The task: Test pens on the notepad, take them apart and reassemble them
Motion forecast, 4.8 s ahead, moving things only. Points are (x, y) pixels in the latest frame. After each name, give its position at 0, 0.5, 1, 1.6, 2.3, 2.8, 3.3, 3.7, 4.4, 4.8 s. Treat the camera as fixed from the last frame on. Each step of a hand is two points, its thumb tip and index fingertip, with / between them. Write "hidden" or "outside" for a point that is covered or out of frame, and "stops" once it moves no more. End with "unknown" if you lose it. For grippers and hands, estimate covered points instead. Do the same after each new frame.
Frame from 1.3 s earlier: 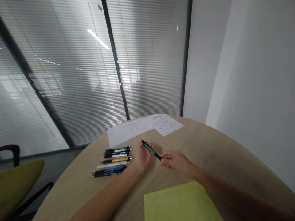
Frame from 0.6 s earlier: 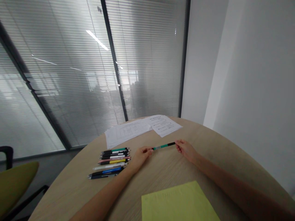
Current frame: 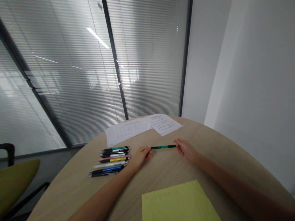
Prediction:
green pen barrel: (162, 147) (161, 146) (161, 145) (161, 145) (160, 146) (158, 143) (154, 139) (154, 140) (157, 145) (157, 146)
black rubber pen grip: (172, 146) (170, 144) (171, 144) (170, 144) (170, 144) (168, 141) (164, 135) (164, 137) (168, 145) (167, 146)
thin ink refill: hidden hidden hidden hidden hidden hidden (168, 133) (169, 135) (174, 145) (174, 146)
left hand: (151, 146)/(150, 155) (150, 145)/(150, 154) (151, 145)/(150, 155) (151, 145)/(150, 153) (151, 145)/(149, 153) (148, 144)/(148, 151) (145, 142)/(145, 150) (146, 142)/(146, 150) (148, 144)/(145, 152) (148, 143)/(145, 152)
right hand: (175, 140)/(174, 143) (174, 141)/(173, 140) (174, 141)/(172, 139) (174, 141)/(172, 140) (173, 142)/(173, 141) (176, 140)/(175, 140) (179, 140)/(176, 137) (180, 139)/(176, 136) (175, 145)/(172, 145) (177, 147)/(174, 148)

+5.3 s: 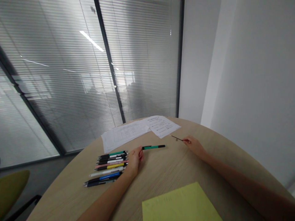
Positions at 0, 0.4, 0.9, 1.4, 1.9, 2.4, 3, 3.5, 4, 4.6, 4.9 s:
green pen barrel: (152, 147) (164, 157) (170, 160) stops
black rubber pen grip: (162, 146) (173, 156) (180, 157) stops
thin ink refill: (178, 138) (177, 140) (175, 144) (171, 149) (166, 156) (160, 149) (166, 155) (168, 151) (174, 143) stops
small metal spring: hidden hidden hidden hidden hidden (177, 144) hidden hidden hidden hidden (170, 142)
left hand: (143, 146)/(140, 157) (156, 156)/(150, 166) (159, 165)/(159, 169) (159, 163)/(157, 165) (156, 160)/(157, 163) (153, 155)/(153, 159) (157, 160)/(157, 163) (155, 157)/(157, 154) (156, 160)/(159, 159) (158, 161)/(159, 163) (162, 166)/(160, 164)
right hand: (184, 141)/(182, 142) (183, 143)/(181, 143) (182, 145)/(179, 146) (179, 149)/(176, 151) (175, 153)/(173, 155) (180, 145)/(178, 144) (176, 153)/(172, 155) (177, 150)/(176, 154) (181, 147)/(178, 149) (178, 144)/(176, 144) (173, 143)/(169, 141)

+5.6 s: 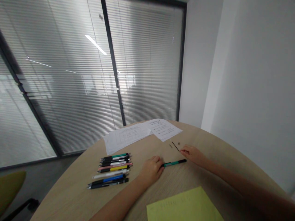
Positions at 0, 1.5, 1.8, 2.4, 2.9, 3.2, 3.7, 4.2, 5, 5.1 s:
green pen barrel: (173, 163) (171, 154) (161, 144) (158, 143) (156, 150) (155, 153) (153, 151) (151, 148) (151, 144) (151, 143)
black rubber pen grip: (182, 161) (188, 149) (181, 148) (168, 146) (165, 150) (164, 152) (167, 147) stops
left hand: (163, 168)/(164, 167) (158, 160)/(159, 161) (153, 153)/(154, 156) (151, 153)/(152, 157) (149, 155)/(148, 158) (148, 157)/(146, 159) (146, 153)/(144, 155) (146, 147)/(146, 145) (145, 142)/(147, 138) (145, 142)/(147, 138)
right hand: (182, 152)/(181, 154) (190, 150)/(188, 149) unknown

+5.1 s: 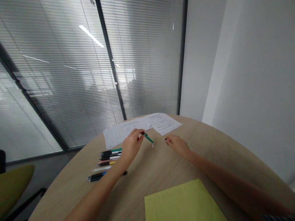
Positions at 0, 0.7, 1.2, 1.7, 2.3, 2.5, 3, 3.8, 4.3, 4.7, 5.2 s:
green pen barrel: (148, 138) (152, 133) (156, 159) (150, 163) (152, 172) (155, 169) (156, 168) (159, 169) (151, 162) (154, 164) (158, 167)
black rubber pen grip: (166, 139) (167, 142) (167, 142) (167, 142) (167, 142) (167, 142) (167, 142) (167, 142) (167, 142) (166, 142) (172, 162)
small white plastic pen part: (153, 145) (153, 145) (153, 145) (153, 146) (167, 161) (171, 158) (168, 164) (170, 163) hidden hidden hidden
left hand: (142, 136)/(144, 132) (145, 135)/(143, 134) (146, 171)/(148, 169) (143, 171)/(145, 168) (143, 172)/(148, 170) (144, 172)/(147, 170) (144, 172)/(147, 170) (149, 178)/(151, 175) (146, 173)/(149, 172) (144, 172)/(146, 169) (146, 174)/(148, 171)
right hand: (167, 141)/(166, 140) (164, 135)/(161, 133) (161, 147)/(160, 151) (153, 149)/(151, 147) (166, 162)/(165, 162) (170, 162)/(163, 157) (170, 167)/(172, 168) (172, 165)/(165, 163) (173, 144)/(169, 144) (169, 144)/(166, 143) (179, 162)/(173, 163)

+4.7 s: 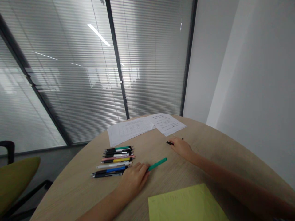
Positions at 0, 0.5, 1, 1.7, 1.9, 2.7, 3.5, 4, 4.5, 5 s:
green pen barrel: (158, 164) (162, 167) (164, 170) (165, 175) (165, 177) (159, 170) (154, 164) (159, 169) (160, 171) (160, 172)
black rubber pen grip: (170, 143) (178, 164) (181, 166) (182, 172) (181, 175) (169, 165) (162, 161) (168, 166) (169, 168) (171, 168)
small metal spring: (175, 141) (175, 141) (175, 141) (175, 141) (175, 141) (175, 141) (173, 144) (178, 164) (179, 165) hidden
left hand: (147, 172)/(149, 169) (150, 174)/(152, 171) (152, 176)/(153, 173) (153, 180)/(155, 176) (156, 184)/(157, 178) (151, 176)/(154, 175) (146, 170)/(150, 167) (149, 173)/(153, 170) (151, 175)/(154, 171) (153, 176)/(156, 174)
right hand: (173, 145)/(169, 143) (184, 164)/(177, 164) (186, 166)/(179, 167) (186, 170)/(180, 170) (185, 175)/(179, 174) (182, 156)/(179, 156) (177, 144)/(177, 147) (184, 162)/(183, 165) (184, 164)/(183, 168) (182, 160)/(179, 160)

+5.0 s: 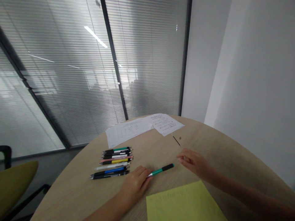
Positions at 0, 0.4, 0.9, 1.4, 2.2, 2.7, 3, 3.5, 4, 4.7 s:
green pen barrel: (158, 171) (150, 162) (151, 164) (153, 164) (157, 170) (153, 165) (153, 162) (154, 164) (152, 165) (153, 167)
black rubber pen grip: (168, 167) (158, 154) (160, 160) (161, 161) (166, 168) (161, 156) (160, 154) (161, 156) (161, 160) (164, 164)
small metal pen tip cone: (180, 138) (180, 138) (180, 138) (180, 138) (180, 138) (180, 138) (180, 138) (180, 138) (180, 138) (176, 158)
thin ink refill: (177, 141) (176, 141) (179, 151) (179, 158) (179, 163) (169, 148) (164, 148) (166, 150) (168, 156) (170, 161)
left hand: (151, 176)/(154, 173) (146, 168)/(148, 172) (143, 169)/(147, 166) (144, 170)/(148, 167) (149, 173)/(152, 171) (150, 171)/(150, 179) (152, 170)/(151, 177) (152, 171)/(151, 178) (148, 171)/(151, 172) (148, 172)/(152, 171)
right hand: (180, 159)/(176, 159) (180, 144)/(181, 146) (189, 153)/(189, 156) (190, 158)/(190, 162) (188, 162)/(188, 165) (190, 152)/(185, 149) (188, 146)/(184, 141) (180, 138)/(180, 135) (180, 139)/(179, 139) (177, 160)/(176, 160)

